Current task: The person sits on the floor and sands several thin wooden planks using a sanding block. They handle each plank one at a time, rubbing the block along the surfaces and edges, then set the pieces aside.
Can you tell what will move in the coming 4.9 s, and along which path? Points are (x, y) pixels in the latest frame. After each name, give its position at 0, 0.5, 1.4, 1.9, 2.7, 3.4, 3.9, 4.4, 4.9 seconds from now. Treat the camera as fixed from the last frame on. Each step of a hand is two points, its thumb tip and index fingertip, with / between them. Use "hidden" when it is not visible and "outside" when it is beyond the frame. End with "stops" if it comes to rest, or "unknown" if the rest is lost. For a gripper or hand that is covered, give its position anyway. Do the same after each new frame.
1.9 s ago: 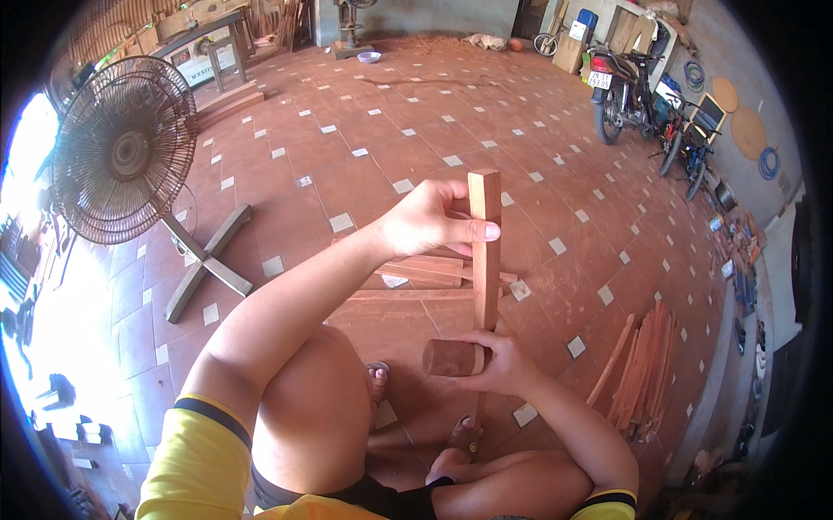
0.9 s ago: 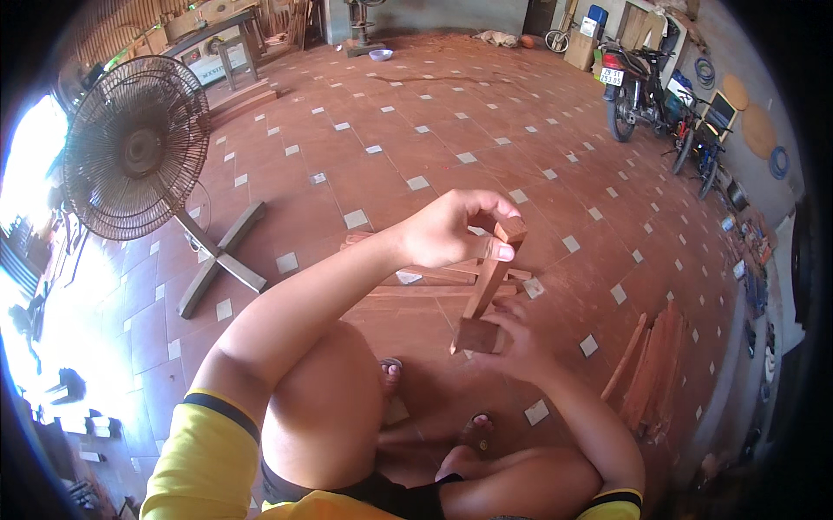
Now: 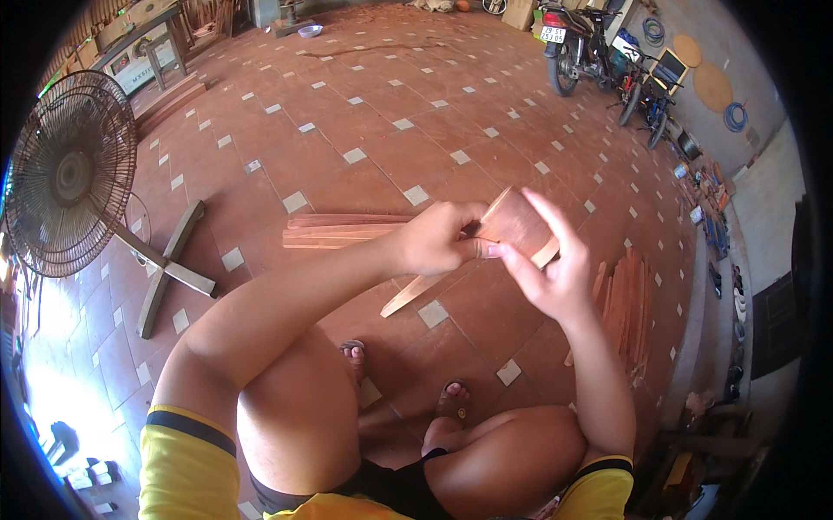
sanding block: (519, 226) (533, 218) (517, 225) (523, 209) (517, 210) (516, 199) (517, 203) (518, 207) (511, 207)
left hand: (497, 254)/(497, 233) (494, 249)/(492, 232) (490, 248)/(487, 228) (495, 243)/(479, 229) (493, 234)/(481, 224) (489, 235)/(488, 225) (495, 240)/(494, 227) (489, 232)/(484, 222) (487, 231)/(483, 220)
right hand: (506, 245)/(527, 190) (516, 239)/(536, 188) (500, 242)/(531, 192) (500, 227)/(534, 185) (497, 223)/(533, 186) (491, 219)/(529, 184) (495, 215)/(533, 185) stops

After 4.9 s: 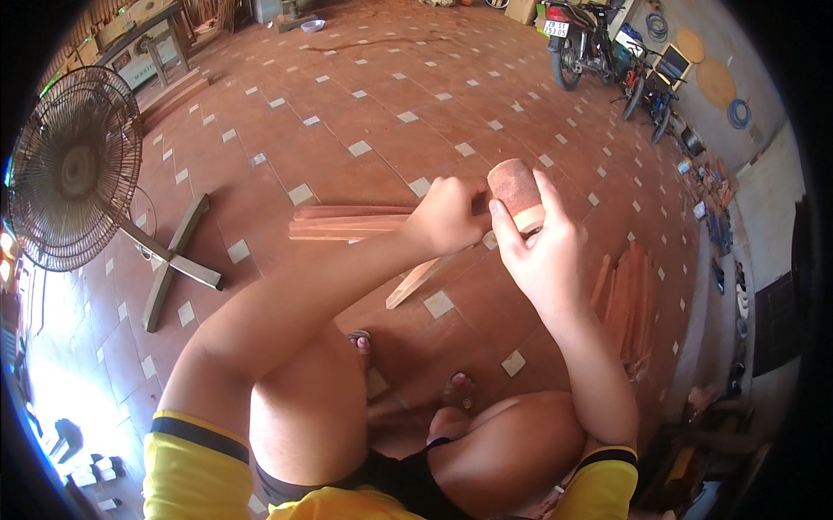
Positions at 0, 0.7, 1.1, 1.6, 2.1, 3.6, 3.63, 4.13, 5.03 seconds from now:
thin reddish wooden plank: (431, 265) (432, 269) (442, 266) (438, 262) (435, 261) (406, 260) (413, 260) (418, 261) (424, 250)
sanding block: (517, 195) (517, 192) (567, 194) (519, 212) (516, 206) (448, 235) (455, 240) (478, 223) (491, 214)
left hand: (494, 220)/(489, 210) (495, 223)/(490, 214) (501, 243)/(497, 230) (490, 237)/(491, 225) (493, 226)/(486, 217) (416, 216)/(412, 211) (425, 215)/(424, 209) (449, 202)/(449, 197) (475, 173)/(451, 183)
right hand: (498, 200)/(534, 172) (499, 199)/(533, 173) (560, 194)/(570, 185) (501, 233)/(523, 186) (501, 222)/(529, 174) (445, 246)/(453, 223) (448, 249)/(456, 228) (482, 220)/(474, 215) (490, 220)/(482, 225)

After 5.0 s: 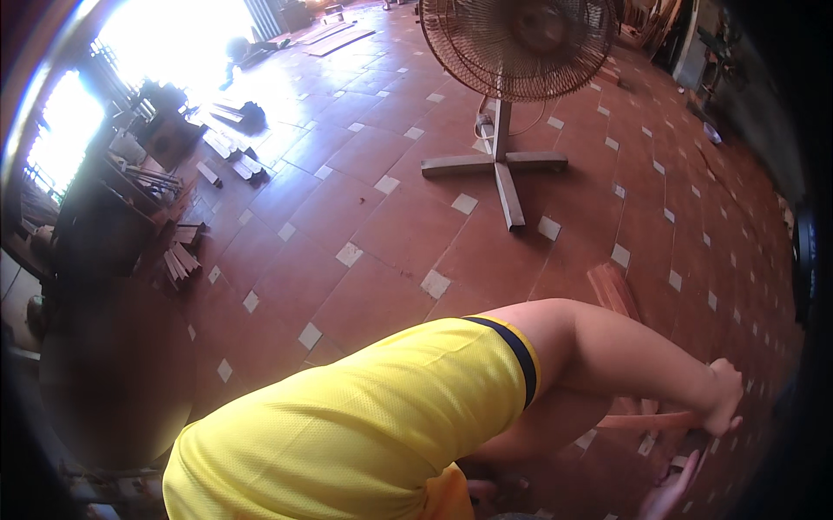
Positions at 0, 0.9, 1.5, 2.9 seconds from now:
thin reddish wooden plank: (657, 421) (664, 408) (672, 420) (684, 381)
sanding block: (690, 450) (661, 447) (668, 448) (670, 455)
left hand: (724, 427)/(710, 411) (736, 405)/(724, 399) (711, 423)/(713, 407) (692, 380)/(696, 368)
right hand: (686, 453)/(679, 448) (661, 454)/(668, 442) stops

